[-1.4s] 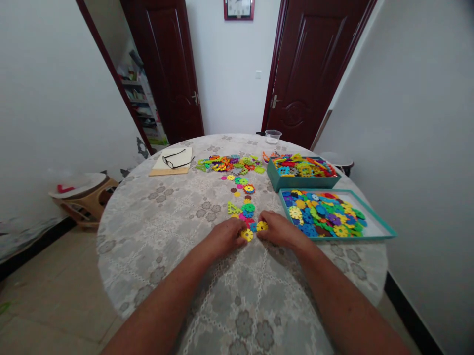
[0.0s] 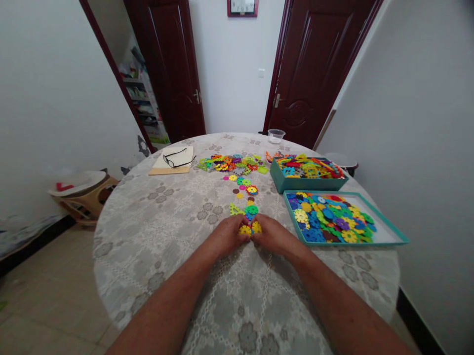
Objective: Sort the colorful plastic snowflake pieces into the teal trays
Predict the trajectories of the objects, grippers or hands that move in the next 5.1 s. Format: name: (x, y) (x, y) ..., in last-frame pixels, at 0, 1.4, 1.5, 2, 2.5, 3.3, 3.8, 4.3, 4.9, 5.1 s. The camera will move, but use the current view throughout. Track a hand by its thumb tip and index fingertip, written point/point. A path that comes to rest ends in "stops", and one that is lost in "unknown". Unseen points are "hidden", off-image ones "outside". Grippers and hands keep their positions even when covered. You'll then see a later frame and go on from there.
lime green triangular piece: (236, 210) (239, 215) (239, 215) (240, 217) (239, 212) (282, 188) (323, 159) hidden hidden hidden
blue snowflake disc: (250, 216) (250, 216) (250, 216) (250, 216) (250, 216) (250, 216) (250, 216) (250, 216) (255, 212) (248, 227)
green snowflake disc: (252, 210) (252, 210) (252, 210) (252, 210) (252, 210) (252, 210) (252, 210) (252, 210) (251, 219) (251, 222)
left hand: (248, 238)/(250, 228) (240, 222)/(242, 213) (239, 222)/(241, 213) (238, 220)/(240, 213) (237, 218)/(236, 213) (238, 217)/(240, 210) (243, 231)/(246, 217) (241, 227)/(242, 222) (239, 216)/(237, 219) (234, 211)/(234, 214)
right hand: (255, 236)/(251, 227) (318, 199)/(315, 194) (305, 199)/(301, 195) (258, 218)/(254, 216) (255, 220)/(249, 216) (295, 191)/(290, 188) (326, 166)/(322, 163) (251, 220)/(254, 207) (258, 211)/(260, 217) (252, 226)/(257, 227)

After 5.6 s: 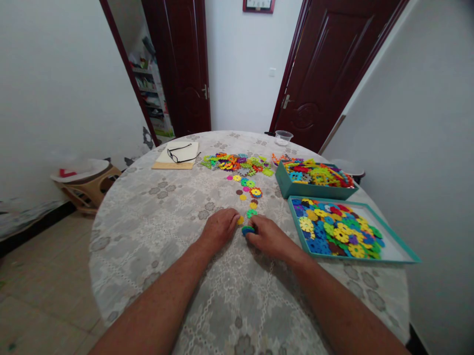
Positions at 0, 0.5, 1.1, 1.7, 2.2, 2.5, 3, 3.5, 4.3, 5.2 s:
blue snowflake disc: (247, 232) (259, 217) hidden hidden hidden hidden hidden hidden hidden hidden
green snowflake disc: (249, 229) (261, 215) hidden hidden hidden hidden hidden hidden hidden hidden
green snowflake disc: (251, 213) (251, 213) (251, 213) (251, 212) (255, 203) (254, 203) (252, 202) (250, 204) hidden hidden
yellow snowflake disc: (256, 191) (256, 191) (256, 191) (256, 191) (256, 191) (256, 191) (256, 191) (256, 191) (256, 191) (258, 202)
right hand: (250, 232)/(251, 232) (260, 218)/(260, 217) (281, 207)/(280, 204) (254, 217)/(256, 212) (256, 206)/(258, 203) (254, 207)/(257, 207) (250, 206)/(250, 203) (253, 209)/(250, 205) (294, 207)/(290, 199) (260, 202)/(259, 206)

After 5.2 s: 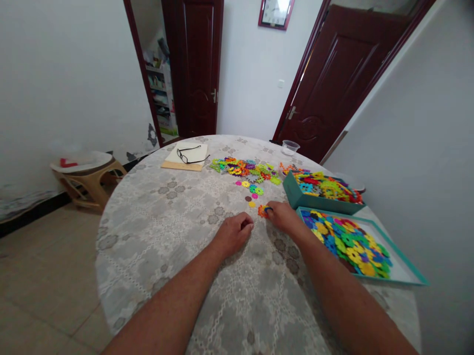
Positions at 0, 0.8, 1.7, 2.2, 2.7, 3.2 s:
yellow snowflake disc: (267, 210) (352, 229) hidden hidden hidden hidden
orange lattice piece: (262, 211) (265, 228) (264, 239) (322, 179) hidden hidden
left hand: (251, 227)/(252, 228) (256, 241)/(263, 235) (257, 243)/(258, 237) (254, 238)/(256, 236) (254, 237)/(256, 236) (251, 230)/(256, 226)
right hand: (270, 210)/(268, 214) (352, 229)/(353, 232) (269, 247)/(262, 236) (323, 183)/(321, 175) (295, 221)/(287, 216) (262, 255)/(252, 252)

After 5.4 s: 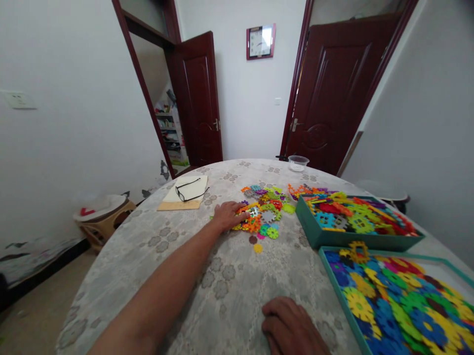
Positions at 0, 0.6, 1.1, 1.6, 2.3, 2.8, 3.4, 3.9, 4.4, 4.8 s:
yellow square frame piece: (358, 251) (358, 251) (356, 252) (354, 252) (350, 257) (384, 245) (378, 204) hidden hidden hidden
bunch of colorful plastic pieces: (244, 218) (271, 261) (286, 295) (284, 295) (284, 295) (284, 295) (284, 295) (277, 304) (261, 284) (261, 290)
purple lattice piece: hidden hidden hidden hidden hidden hidden hidden hidden (284, 282) (285, 311)
left hand: (250, 214)/(246, 207) (275, 252)/(260, 239) (289, 338)/(276, 298) (275, 325)/(274, 300) (273, 317)/(272, 303) (273, 315)/(269, 301) (277, 320)/(272, 307) outside/(288, 324) (250, 326)/(252, 297) (237, 322)/(244, 277)
right hand: (278, 331)/(266, 333) outside/(276, 350) (368, 278)/(356, 260) (352, 255)/(359, 253) (351, 259)/(350, 259) (386, 255)/(369, 246) (383, 216)/(364, 205) (289, 320)/(278, 287) (284, 292)/(275, 271) (292, 311)/(281, 281)

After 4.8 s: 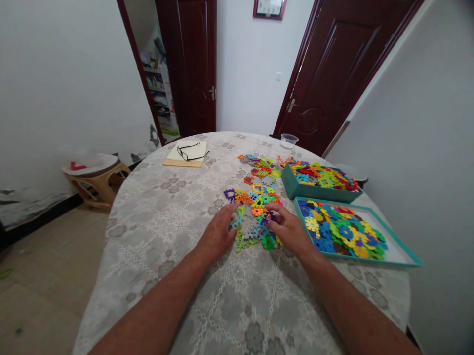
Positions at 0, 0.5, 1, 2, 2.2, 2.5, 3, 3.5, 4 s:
purple lattice piece: (265, 223) (262, 229) (254, 232) (279, 216) (275, 222) (269, 228) (273, 224) (282, 212) (274, 223)
left hand: (233, 230)/(240, 205) (241, 235)/(249, 207) (245, 237)/(248, 204) (251, 237)/(254, 231) (249, 226)/(252, 227) (250, 223)/(252, 230) (220, 215)/(224, 215) (229, 231)/(229, 222) (230, 231)/(233, 216)
right hand: (270, 222)/(264, 208) (266, 236)/(257, 217) (258, 242)/(251, 218) (277, 220)/(276, 220) (274, 226)/(271, 223) (268, 233)/(263, 228) (271, 229)/(268, 226) (281, 216)/(278, 213) (272, 225)/(269, 224)

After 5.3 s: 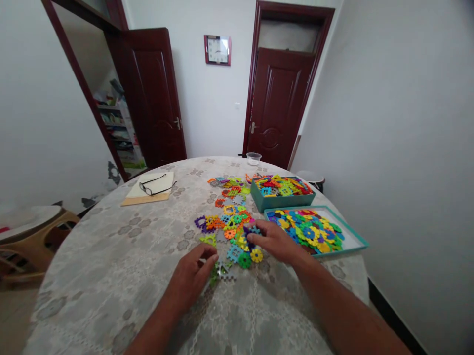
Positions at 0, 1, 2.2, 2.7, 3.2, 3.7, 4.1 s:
bunch of lime and gray pieces: (221, 271) (216, 263) (222, 265) (217, 281) (220, 280) hidden hidden
lime green triangular piece: (210, 239) (210, 239) (210, 239) (209, 244) (214, 242) (203, 252) (209, 272)
left hand: (216, 256)/(217, 259) (210, 272)/(214, 256) (210, 275)/(225, 266) (201, 259)/(213, 241) (209, 250)/(213, 237) (202, 261)/(202, 255) (199, 281)/(203, 267)
right hand: (250, 235)/(248, 236) (263, 231)/(259, 228) (227, 268)/(226, 263) (221, 290)/(216, 280) (220, 284)/(218, 281) (222, 294)/(209, 282) (224, 291)/(209, 287)

